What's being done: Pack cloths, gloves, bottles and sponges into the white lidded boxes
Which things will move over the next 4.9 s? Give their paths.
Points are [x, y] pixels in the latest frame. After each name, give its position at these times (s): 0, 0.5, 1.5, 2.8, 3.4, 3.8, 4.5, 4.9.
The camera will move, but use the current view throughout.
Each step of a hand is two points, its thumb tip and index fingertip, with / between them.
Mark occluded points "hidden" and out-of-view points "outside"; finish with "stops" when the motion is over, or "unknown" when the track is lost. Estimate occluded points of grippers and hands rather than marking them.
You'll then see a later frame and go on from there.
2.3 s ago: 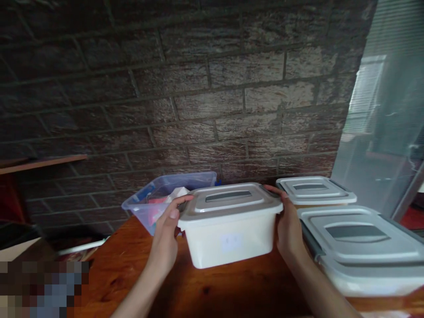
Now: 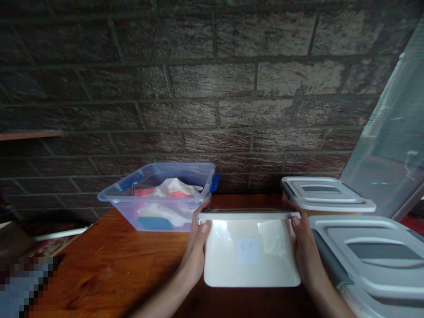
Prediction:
white plastic box with label: [250, 251] [248, 242] [238, 246] stops
white box lid with grey handle: [248, 213] [248, 209] [237, 210] stops
right hand: [296, 217]/[290, 202] [284, 215]/[290, 197] [275, 216]/[281, 198] [269, 217]/[274, 202] [272, 217]/[279, 201] [273, 219]/[280, 199] [275, 221]/[279, 199] [280, 229]/[284, 204]

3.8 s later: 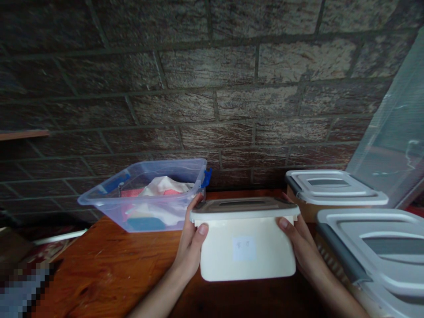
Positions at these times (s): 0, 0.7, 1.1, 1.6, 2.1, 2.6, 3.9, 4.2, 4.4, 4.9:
white plastic box with label: [246, 246] [246, 245] [246, 246] [248, 254] [244, 269] [243, 274] [237, 274] stops
white box lid with grey handle: [244, 208] [244, 204] [244, 206] [244, 220] [242, 227] [241, 231] [237, 236] stops
left hand: [203, 220]/[201, 198] [204, 222]/[197, 197] [204, 230]/[192, 198] [203, 222]/[200, 202] [199, 231]/[193, 207] [198, 233]/[193, 209] [198, 232]/[196, 217] [193, 231]/[195, 222] [190, 235]/[196, 236] [193, 235]/[198, 230]
right hand: [281, 217]/[286, 195] [283, 219]/[285, 195] [289, 228]/[291, 200] [300, 220]/[292, 201] [295, 229]/[290, 211] [290, 228]/[289, 208] [285, 227]/[274, 221] [288, 225]/[275, 218] [289, 224]/[276, 220] [287, 229]/[284, 254]

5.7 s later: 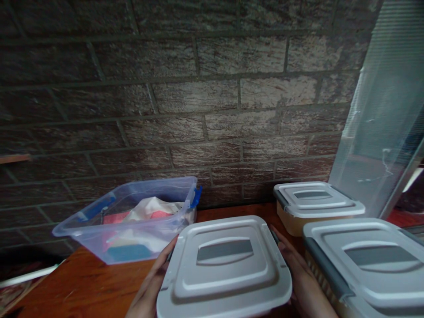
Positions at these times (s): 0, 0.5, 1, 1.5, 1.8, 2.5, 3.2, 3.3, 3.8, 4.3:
white plastic box with label: [226, 302] [226, 304] [227, 310] [227, 311] [227, 316] stops
white box lid with grey handle: [225, 257] [225, 257] [226, 258] [227, 258] [228, 257] [227, 257] [227, 257] [227, 257] [227, 255] [226, 247]
left hand: [172, 257]/[177, 238] [171, 258]/[177, 239] [175, 262]/[177, 240] [171, 261]/[179, 238] [177, 263]/[181, 240] [174, 258]/[180, 238] [175, 258]/[180, 239] [173, 258]/[180, 239] [166, 250]/[179, 239] [161, 241]/[179, 227]
right hand: [282, 246]/[270, 229] [284, 243]/[271, 228] [287, 241]/[272, 227] [281, 248]/[274, 228] [281, 248]/[273, 228] [280, 248]/[270, 231] [281, 248]/[270, 230] [281, 248]/[270, 230] [283, 244]/[271, 227] [285, 235]/[268, 219]

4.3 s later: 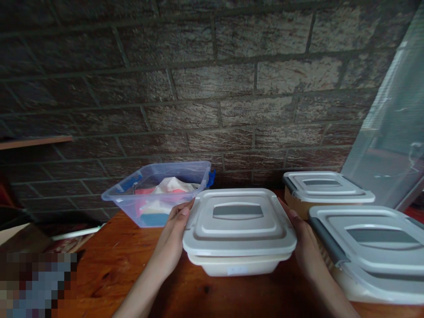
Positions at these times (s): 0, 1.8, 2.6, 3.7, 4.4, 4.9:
white box lid with grey handle: [238, 217] [234, 214] [237, 212] [237, 210] [239, 200] [238, 196]
left hand: [186, 207]/[198, 200] [187, 209]/[189, 195] [190, 216]/[196, 191] [192, 210]/[198, 192] [190, 203]/[196, 188] [188, 201]/[192, 190]

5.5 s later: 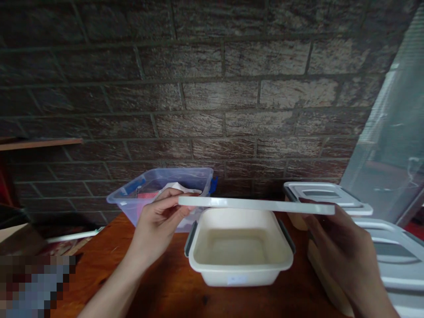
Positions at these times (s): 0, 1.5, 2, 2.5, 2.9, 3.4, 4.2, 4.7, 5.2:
white box lid with grey handle: [255, 205] [381, 247] [369, 247] stops
left hand: [195, 206]/[196, 208] [360, 267]/[354, 239] [278, 239]/[284, 214] [201, 235]/[203, 215] [197, 245]/[195, 221] [195, 249]/[195, 225] [198, 254]/[197, 226] [198, 244]/[200, 220] [198, 241]/[201, 218]

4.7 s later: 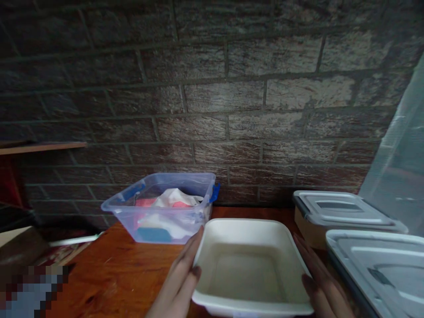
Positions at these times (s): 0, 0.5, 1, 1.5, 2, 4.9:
left hand: [195, 264]/[199, 234] [195, 260]/[200, 231] [196, 263]/[200, 234] [194, 269]/[197, 238] [192, 272]/[194, 241] unknown

